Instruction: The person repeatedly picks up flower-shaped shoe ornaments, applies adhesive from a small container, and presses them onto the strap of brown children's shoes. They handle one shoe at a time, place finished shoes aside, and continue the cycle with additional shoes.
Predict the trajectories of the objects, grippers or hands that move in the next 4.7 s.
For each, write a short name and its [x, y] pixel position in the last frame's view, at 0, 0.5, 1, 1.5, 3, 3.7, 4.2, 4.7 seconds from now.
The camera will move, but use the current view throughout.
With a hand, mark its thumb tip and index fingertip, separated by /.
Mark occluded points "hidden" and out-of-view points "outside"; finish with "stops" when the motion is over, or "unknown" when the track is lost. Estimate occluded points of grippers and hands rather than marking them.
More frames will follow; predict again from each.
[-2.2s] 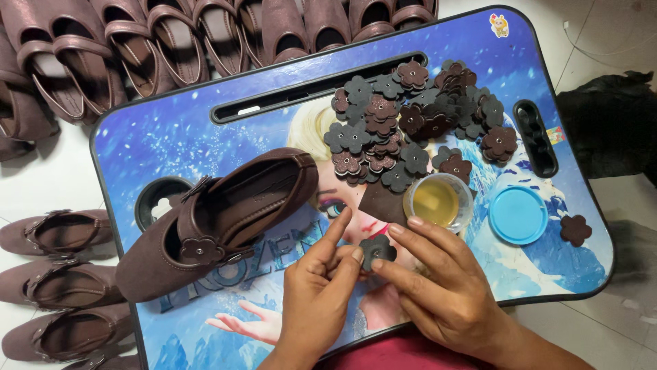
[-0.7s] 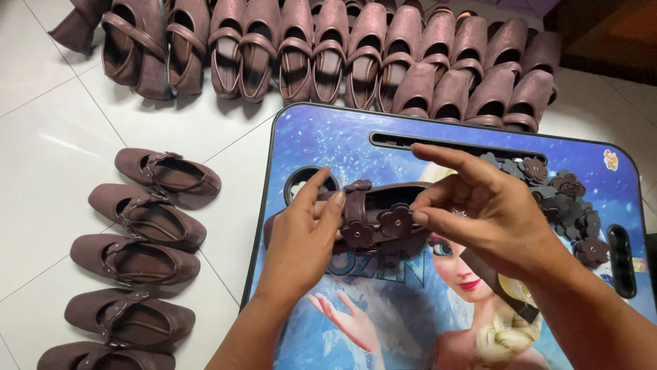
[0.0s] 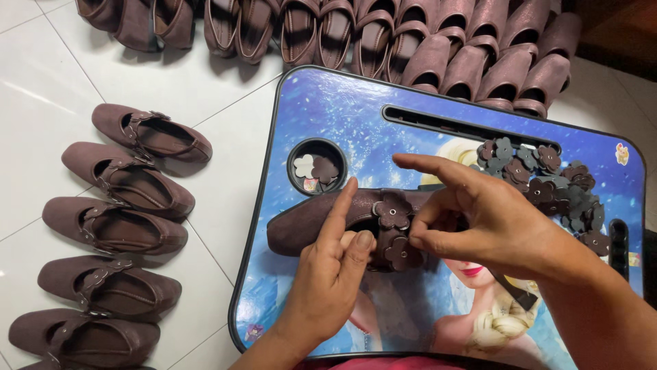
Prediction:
brown strap shoe: [364, 226] [361, 225] [364, 218] [365, 217] [375, 207] [368, 207] stops
brown leather flower ornament: [401, 252] [388, 251] [390, 243] [391, 244] [372, 237] [375, 231] [369, 227] [370, 227]
left hand: [367, 236]/[345, 182] [373, 242]/[344, 180] [385, 248]/[350, 179] [386, 246]/[352, 177] [348, 200]/[338, 161] [363, 228]/[347, 163] [361, 234]/[348, 162] [361, 232]/[342, 159]
right hand: [427, 245]/[398, 162] [396, 239]/[378, 152] [411, 247]/[411, 164] [407, 240]/[407, 162] [380, 256]/[386, 220] [391, 237]/[415, 175] stops

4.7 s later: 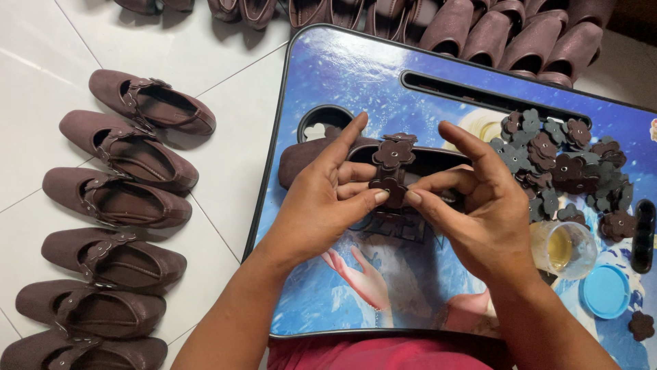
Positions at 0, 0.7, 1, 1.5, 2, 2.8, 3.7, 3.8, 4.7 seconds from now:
brown strap shoe: [385, 173] [397, 175] [392, 186] [390, 188] [397, 188] [415, 149] [408, 153] [407, 157] [412, 164]
brown leather flower ornament: [390, 192] [410, 204] [414, 215] [408, 217] [415, 216] hidden hidden hidden [376, 157]
left hand: [381, 196]/[360, 116] [394, 217]/[383, 123] [392, 247]/[383, 143] [401, 255]/[380, 150] [404, 250]/[388, 147] [405, 143]/[380, 50] [398, 164]/[347, 90] [385, 171]/[338, 101] [405, 191]/[323, 112]
right hand: [415, 198]/[444, 132] [448, 203]/[478, 132] [415, 232]/[468, 138] [408, 224]/[460, 130] [413, 232]/[469, 135] [425, 184]/[543, 87] [432, 167]/[552, 89] [435, 164]/[538, 93] [424, 203]/[514, 110]

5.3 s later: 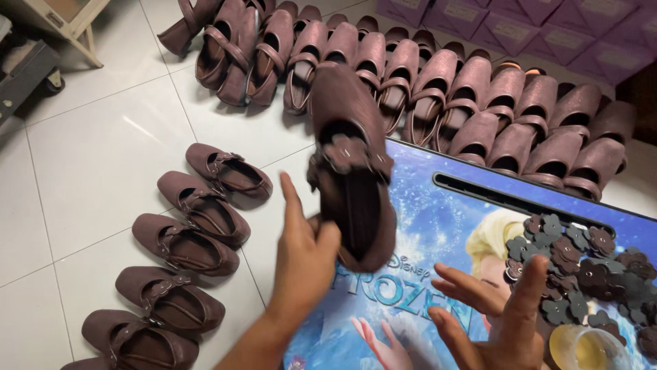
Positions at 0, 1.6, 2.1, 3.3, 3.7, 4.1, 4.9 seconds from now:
brown strap shoe: [337, 57] [337, 57] [330, 49] [446, 241] [452, 248] stops
brown strap shoe: [305, 67] [305, 67] [300, 50] [400, 187] [411, 190] stops
brown leather flower ornament: [553, 319] [553, 319] [553, 319] [553, 319] [553, 319] [552, 324] [549, 333]
left hand: [330, 229]/[277, 183] [322, 75]/[303, 54] [307, 57]/[304, 64] [433, 263]/[438, 226] [634, 338]/[650, 327] [643, 337]/[647, 306] [608, 337]/[599, 304]

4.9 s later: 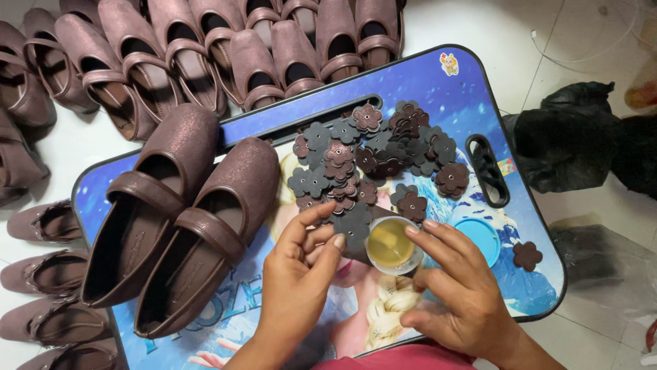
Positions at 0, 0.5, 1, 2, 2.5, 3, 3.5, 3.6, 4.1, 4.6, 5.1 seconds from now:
brown strap shoe: [210, 236] [210, 236] [210, 236] [210, 236] [210, 236] [219, 252] [201, 259] [199, 258] [200, 257] [205, 257] [212, 260]
brown leather flower ornament: [352, 236] [374, 260] [375, 269] [360, 260] [343, 268] [281, 294] [245, 284] [243, 282] [234, 280] [233, 280] [224, 283]
left hand: [341, 242]/[333, 208] [350, 280]/[346, 231] [346, 278]/[334, 223] [327, 266]/[319, 216] [254, 273]/[235, 256] [175, 311]/[166, 301] [115, 310]/[152, 321] [118, 307]/[150, 325] [160, 310]/[161, 302] [170, 303]/[162, 311] [181, 298]/[159, 320]
right hand: [400, 325]/[418, 284] [398, 278]/[380, 261] [398, 278]/[378, 256] [387, 274]/[374, 256] [338, 284]/[336, 255] [256, 316]/[245, 264] [213, 298]/[209, 255] [211, 296]/[207, 254] [210, 293]/[208, 254] [208, 298]/[197, 252] [266, 305]/[261, 259]

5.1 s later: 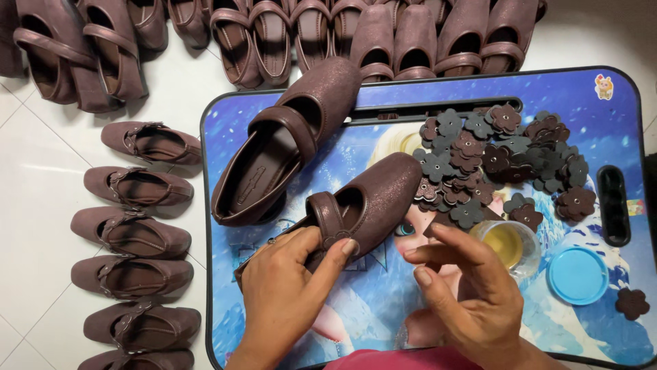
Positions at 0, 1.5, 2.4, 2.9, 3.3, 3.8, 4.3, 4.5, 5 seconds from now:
brown strap shoe: [339, 219] [364, 315] [323, 213] stops
brown leather flower ornament: [340, 245] [328, 308] [308, 177] stops
brown leather flower ornament: [526, 217] [526, 217] [513, 269] [429, 265] [427, 263] [444, 271] [444, 274] [444, 268] [421, 262]
left hand: [350, 244]/[318, 259] [376, 326]/[361, 298] [571, 319]/[554, 256] [457, 271]/[460, 255] [456, 277]/[441, 237] [466, 287]/[457, 244] [456, 288]/[443, 240] [449, 285]/[437, 237] [415, 276]/[409, 229]
right hand: [423, 276]/[439, 230] [581, 260]/[638, 216] [597, 297]/[644, 244] [515, 311]/[539, 268] [532, 330]/[554, 289] [546, 343]/[545, 316] [513, 315]/[507, 294] [495, 313]/[488, 291] [472, 305]/[459, 280]

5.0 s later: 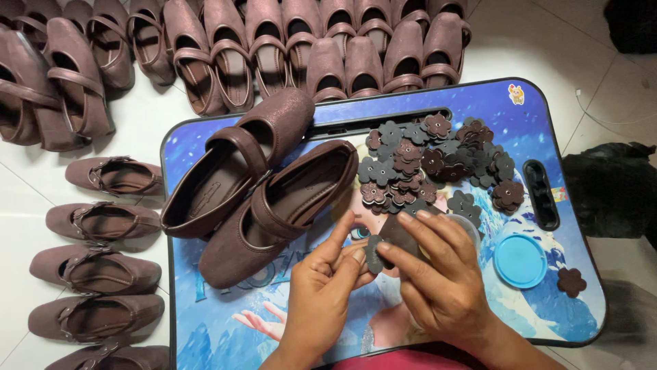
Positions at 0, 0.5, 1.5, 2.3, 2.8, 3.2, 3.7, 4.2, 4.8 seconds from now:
brown strap shoe: [279, 214] [279, 214] [293, 235] [301, 258] [301, 254] [300, 254] [302, 265] [306, 287] [314, 295]
brown leather flower ornament: [262, 180] [262, 180] [274, 206] [288, 226] [289, 224] [292, 224] [290, 233] [297, 253] [301, 264]
brown leather flower ornament: [378, 254] [353, 270] [306, 274] [292, 280] [289, 276] [289, 276] [289, 297] [298, 334] hidden
left hand: [356, 254]/[351, 215] [326, 265]/[327, 226] [266, 291]/[256, 284] [287, 318]/[270, 276] [283, 295]/[271, 272] [281, 287]/[273, 272] [288, 307]/[272, 305] [302, 336]/[288, 332] [320, 343]/[305, 333]
right hand: [406, 272]/[387, 247] [370, 274]/[371, 255] [329, 270]/[314, 221] [313, 275]/[300, 234] [312, 273]/[298, 233] [310, 275]/[296, 234] [298, 301]/[281, 238] [311, 347]/[286, 273] [331, 335]/[310, 303]

